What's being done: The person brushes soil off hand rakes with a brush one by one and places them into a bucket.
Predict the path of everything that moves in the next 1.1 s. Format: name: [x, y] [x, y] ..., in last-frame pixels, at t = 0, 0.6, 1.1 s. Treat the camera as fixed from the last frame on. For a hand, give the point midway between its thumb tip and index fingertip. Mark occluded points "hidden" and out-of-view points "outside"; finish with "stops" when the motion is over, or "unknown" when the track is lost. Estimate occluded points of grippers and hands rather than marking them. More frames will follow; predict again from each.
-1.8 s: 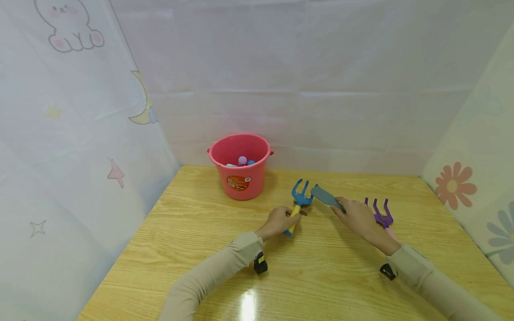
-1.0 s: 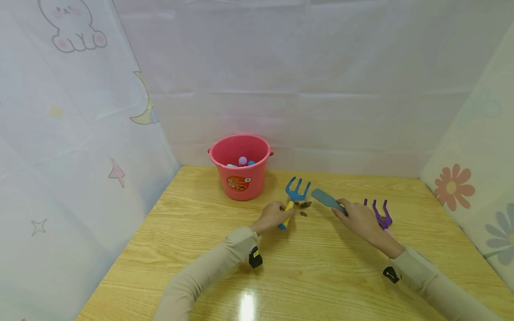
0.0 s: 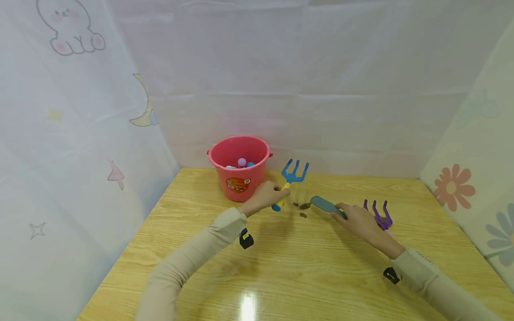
blue hand rake with yellow handle: [288, 185] [285, 174] [273, 160]
left hand: [289, 197] [286, 187] [278, 171]

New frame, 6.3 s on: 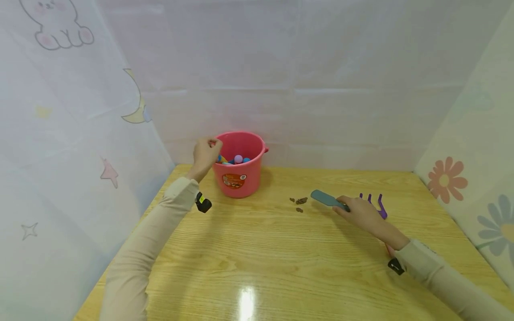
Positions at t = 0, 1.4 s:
gray-green brush: [331, 201] [348, 191]
left hand: [225, 144] [246, 153]
right hand: [341, 206] [359, 196]

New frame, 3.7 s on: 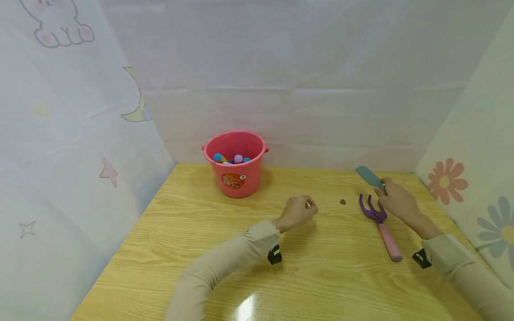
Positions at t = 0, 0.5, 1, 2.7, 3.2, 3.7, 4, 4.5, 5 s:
left hand: [322, 209] [335, 219] [353, 233] unknown

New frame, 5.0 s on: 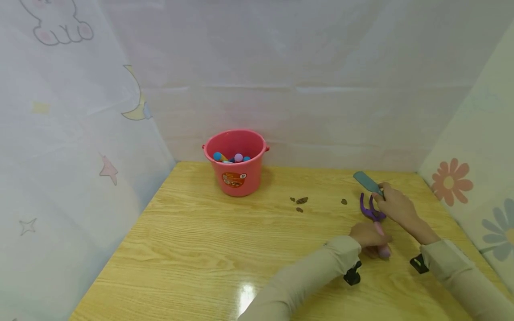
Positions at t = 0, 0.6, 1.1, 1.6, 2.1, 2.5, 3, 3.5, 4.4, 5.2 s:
purple hand rake with pink handle: [377, 225] [375, 222] [369, 219] [361, 215] [352, 212] [340, 207] [319, 204] [302, 200] [285, 199] [285, 201]
gray-green brush: [373, 185] [373, 185] [370, 186] [367, 184] [360, 183] [355, 183] [350, 184] [344, 189] [330, 195] [309, 194]
left hand: [395, 246] [389, 239] [378, 232] unknown
right hand: [383, 190] [384, 191] [382, 190] [378, 189] [372, 188] [367, 187] [362, 188] [356, 193] [341, 200] [319, 200]

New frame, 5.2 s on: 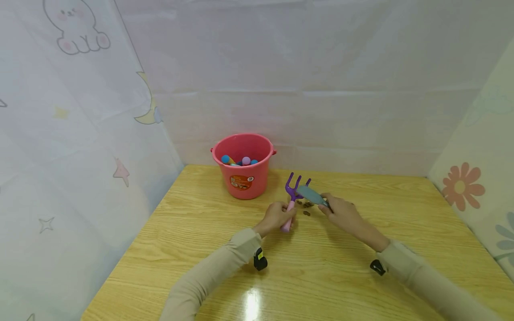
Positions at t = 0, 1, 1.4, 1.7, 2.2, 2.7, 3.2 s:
purple hand rake with pink handle: [292, 203] [289, 203] [288, 200] [287, 197] [287, 190] [288, 179] [280, 166]
gray-green brush: [316, 197] [321, 198] [326, 201] [326, 202] [327, 204] stops
left hand: [301, 214] [298, 214] [297, 211] [295, 207] [295, 196] [293, 189] [286, 177]
right hand: [326, 203] [331, 203] [336, 206] [337, 207] [338, 209] stops

